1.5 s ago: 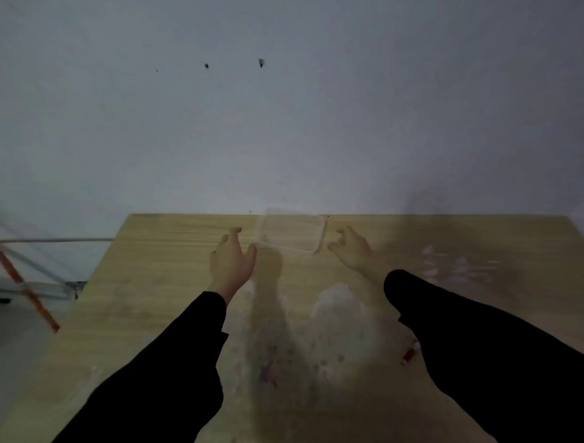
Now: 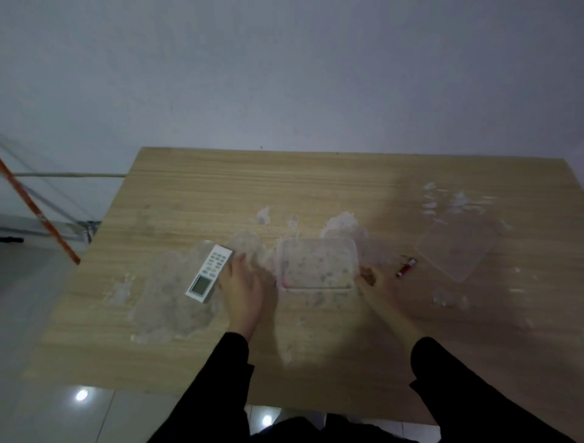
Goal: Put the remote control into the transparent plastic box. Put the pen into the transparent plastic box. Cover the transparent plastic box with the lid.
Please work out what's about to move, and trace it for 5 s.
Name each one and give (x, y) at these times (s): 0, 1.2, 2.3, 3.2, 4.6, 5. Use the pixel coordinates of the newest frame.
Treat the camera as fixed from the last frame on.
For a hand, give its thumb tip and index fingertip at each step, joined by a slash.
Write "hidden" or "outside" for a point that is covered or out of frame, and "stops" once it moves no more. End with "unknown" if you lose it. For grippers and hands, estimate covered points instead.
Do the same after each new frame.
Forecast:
white remote control: (209, 272) (323, 256) stops
red pen: (406, 268) (404, 268) (348, 257) (333, 283) stops
transparent plastic lid: (459, 242) (459, 242) (459, 242) (452, 244) (319, 261) (319, 260)
left hand: (254, 274)/(244, 258) (316, 276)/(319, 256) (331, 260)/(338, 255) (324, 270)/(329, 271) (275, 277)/(279, 257) (278, 278)/(279, 255)
right hand: (356, 277)/(356, 271) (387, 280)/(387, 278) (352, 260)/(353, 259) (422, 270)/(423, 269) (358, 296)/(342, 276) (351, 290)/(341, 276)

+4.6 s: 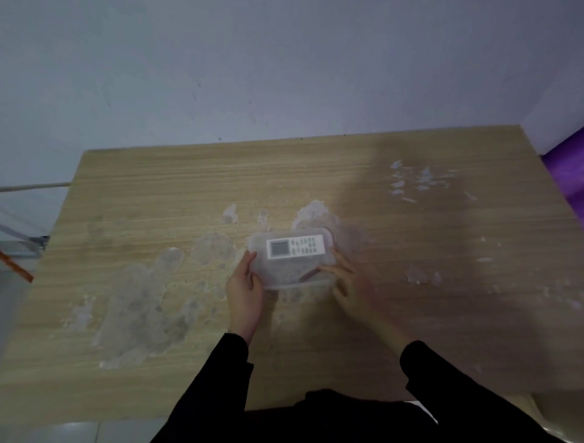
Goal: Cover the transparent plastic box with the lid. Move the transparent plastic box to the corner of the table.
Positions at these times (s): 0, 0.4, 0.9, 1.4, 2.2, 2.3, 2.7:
transparent plastic lid: (291, 258) (292, 256) (287, 255) (288, 250) (285, 253) (284, 256) (297, 246)
left hand: (250, 275)/(253, 254) (254, 275)/(252, 252) (258, 271)/(255, 243) (281, 251)/(273, 228) (278, 252)/(274, 233) (272, 249)/(259, 234) (273, 245)/(266, 249)
right hand: (337, 284)/(319, 265) (329, 278)/(318, 265) (309, 253)/(313, 225) (305, 254)/(310, 224) (296, 251)/(300, 227) (302, 248)/(315, 226) (336, 248)/(335, 241)

